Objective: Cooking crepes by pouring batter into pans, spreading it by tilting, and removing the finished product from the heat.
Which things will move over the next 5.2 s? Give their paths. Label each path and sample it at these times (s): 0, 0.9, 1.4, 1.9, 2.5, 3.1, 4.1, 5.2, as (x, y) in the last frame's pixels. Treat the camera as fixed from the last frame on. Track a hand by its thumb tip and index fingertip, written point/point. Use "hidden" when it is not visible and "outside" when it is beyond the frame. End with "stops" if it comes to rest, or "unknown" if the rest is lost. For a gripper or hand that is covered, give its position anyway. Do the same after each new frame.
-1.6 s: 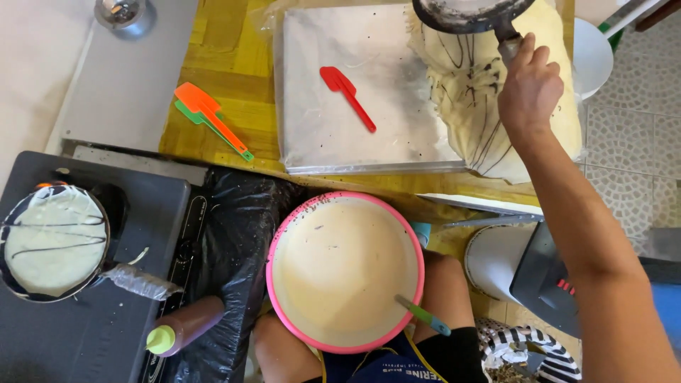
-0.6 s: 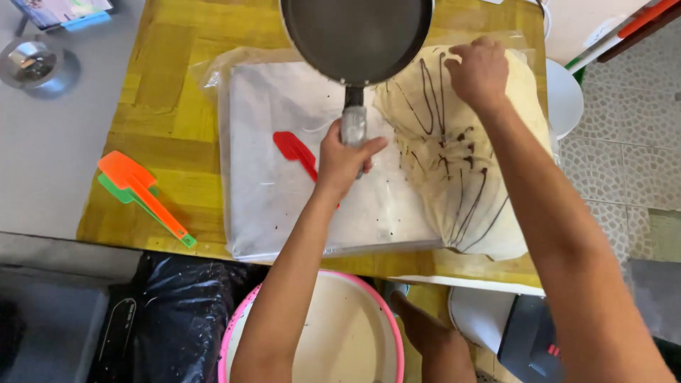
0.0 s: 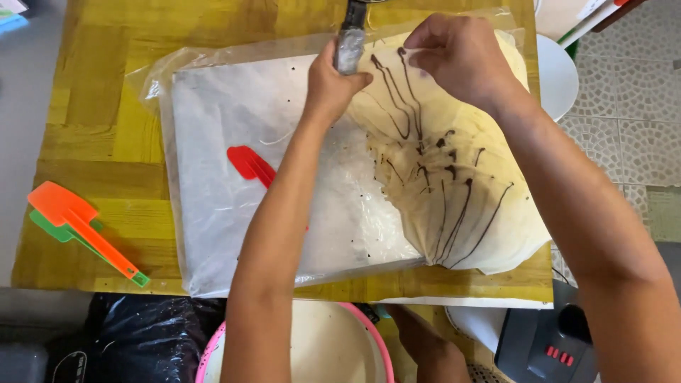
black frying pan with wrapped handle: (356, 11) (260, 53) outside outside outside outside outside outside
ladle with green handle: outside outside outside outside outside outside outside (384, 371)
crepe with chocolate stripes: (410, 94) (396, 89) (396, 89) hidden hidden hidden hidden hidden
left hand: (376, 76)/(357, 43) (322, 233)/(307, 215) outside outside outside outside outside outside
right hand: (409, 57)/(412, 51) (437, 150)/(444, 127) outside outside outside outside outside outside

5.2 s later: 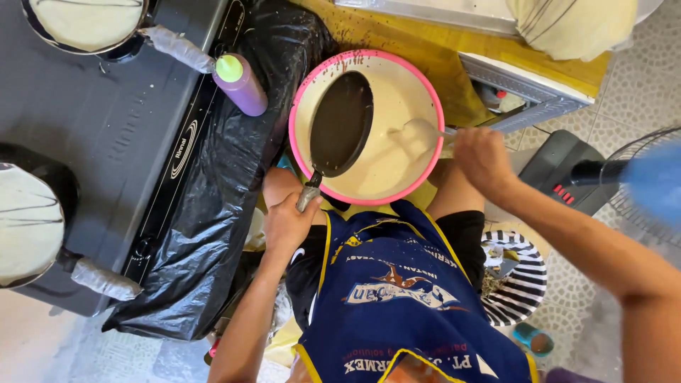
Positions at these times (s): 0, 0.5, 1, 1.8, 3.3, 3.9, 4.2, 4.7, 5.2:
black frying pan with wrapped handle: (340, 123) (341, 110) (317, 95) (404, 96) (384, 107) (377, 117) (361, 109) (343, 40) outside
black frying pan with wrapped handle: (87, 16) (87, 16) (87, 16) (87, 16) (87, 16) (87, 16) (87, 16) outside outside
ladle with green handle: (442, 135) (442, 134) (410, 88) (427, 111) (447, 155) (414, 178) (418, 178) (425, 178) (425, 178)
crepe with chocolate stripes: (87, 16) (87, 16) (87, 16) (87, 16) (87, 16) (87, 16) (87, 16) outside outside
left hand: (320, 198)/(304, 204) (321, 169)/(307, 179) (311, 159)/(316, 176) (372, 148)/(375, 165) (330, 183)/(315, 175) (331, 181)/(325, 179) (348, 178)/(337, 183) (329, 148)/(331, 163) (142, 64)/(159, 78)
right hand: (469, 150)/(467, 148) (500, 158)/(491, 133) (475, 129)/(463, 107) (491, 159)/(481, 136) (482, 180)/(484, 164) (416, 182)/(425, 187) (370, 167)/(392, 156) (160, 39)/(171, 34) outside

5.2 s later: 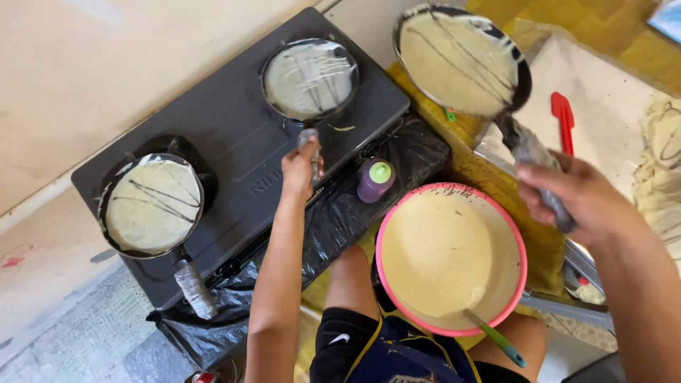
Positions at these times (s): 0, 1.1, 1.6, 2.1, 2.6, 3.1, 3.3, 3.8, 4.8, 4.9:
black frying pan with wrapped handle: (461, 62) outside (435, 131) (235, 219) (470, 279) (499, 284) (481, 265) (246, 219) (440, 246) (439, 242)
purple squeeze bottle with green cap: (375, 181) (375, 181) (376, 181) (377, 181) (534, 320) outside (578, 318) (363, 190) stops
ladle with green handle: (481, 326) (481, 326) (481, 326) (481, 326) (481, 326) (481, 326) (481, 326) (481, 326) (560, 309) (558, 315)
crepe with chocolate stripes: (459, 62) outside stops
right hand: (519, 173)/(520, 177) outside (523, 240)/(479, 241) (361, 196)/(388, 162) (495, 323)/(517, 287) (545, 362)/(568, 343) (541, 312)/(575, 295) (351, 204)/(376, 175) (595, 335)/(592, 331) (603, 346)/(598, 335)

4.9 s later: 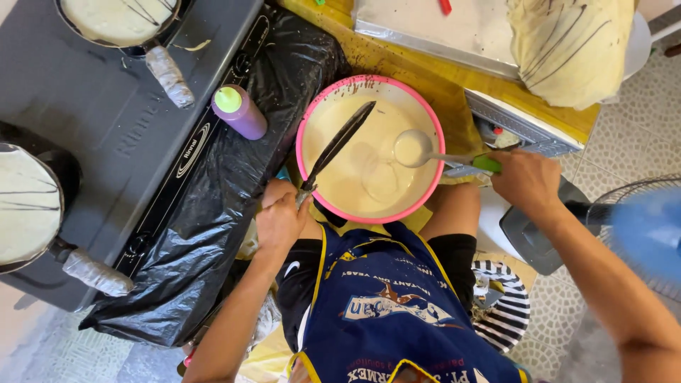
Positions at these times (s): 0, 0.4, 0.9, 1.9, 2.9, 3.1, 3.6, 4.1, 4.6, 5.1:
black frying pan with wrapped handle: (343, 139) (358, 128) (342, 124) (406, 151) (420, 141) (415, 141) (374, 137) (389, 156) (376, 148) (172, 103)
black frying pan with wrapped handle: (21, 207) (21, 207) (21, 207) (21, 207) (21, 207) (21, 207) (21, 207) (21, 207) (21, 207) outside
ladle with green handle: (454, 159) (422, 147) (418, 111) (446, 142) (473, 134) (481, 131) (460, 165) (417, 203) (417, 218) (417, 218)
crepe with chocolate stripes: (21, 207) (21, 207) (21, 207) (21, 207) (21, 207) (21, 207) (21, 207) (21, 207) (21, 207) outside
left hand: (310, 201)/(292, 207) (326, 183)/(324, 199) (321, 190)/(332, 209) (373, 209)/(359, 221) (378, 222)/(371, 233) (374, 222)/(368, 233) (333, 212)/(317, 213) (328, 210)/(325, 216) (337, 212)/(336, 212) (193, 225)/(210, 227)
right hand: (499, 172)/(495, 165) (474, 178)/(466, 157) (473, 145)/(465, 128) (482, 184)/(485, 160) (525, 179)/(515, 158) (531, 174)/(523, 153) (490, 190)/(492, 173) (430, 211)/(429, 210) (273, 231)/(274, 221) (7, 270)/(25, 272)

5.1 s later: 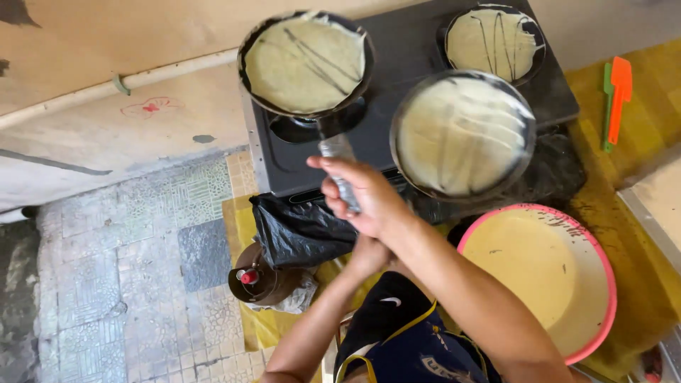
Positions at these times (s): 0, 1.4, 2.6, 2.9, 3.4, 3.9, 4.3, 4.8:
black frying pan with wrapped handle: (305, 64) outside outside outside outside outside outside outside
crepe with chocolate stripes: (304, 64) outside outside outside outside outside stops
left hand: (384, 215)/(388, 226) (392, 242)/(392, 234) outside outside outside outside (625, 337)/(607, 336) outside
right hand: (327, 161)/(317, 165) outside outside outside outside outside outside outside

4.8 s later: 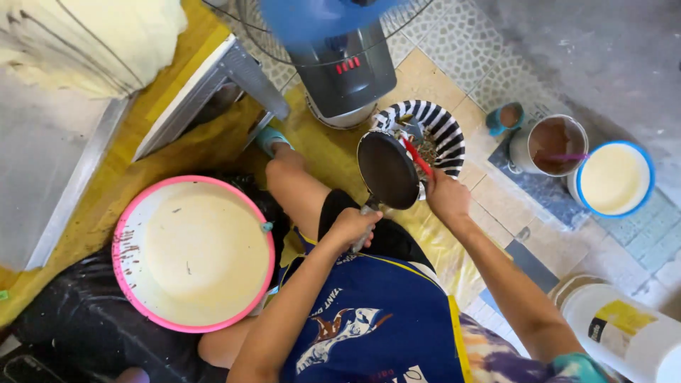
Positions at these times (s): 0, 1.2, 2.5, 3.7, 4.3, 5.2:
black frying pan with wrapped handle: (387, 170) (387, 169) (266, 162) outside outside outside
purple squeeze bottle with green cap: (132, 377) (132, 377) (132, 377) (132, 377) (132, 377) (98, 351)
red spatula: (418, 159) (390, 149) (351, 134) outside stops
left hand: (380, 214)/(374, 228) (388, 210)/(375, 219) (254, 255)/(254, 267) outside outside outside
right hand: (426, 175)/(430, 175) (401, 168)/(404, 170) (371, 129)/(378, 126) (90, 340)/(96, 348) (334, 144)/(348, 140) outside/(41, 365)

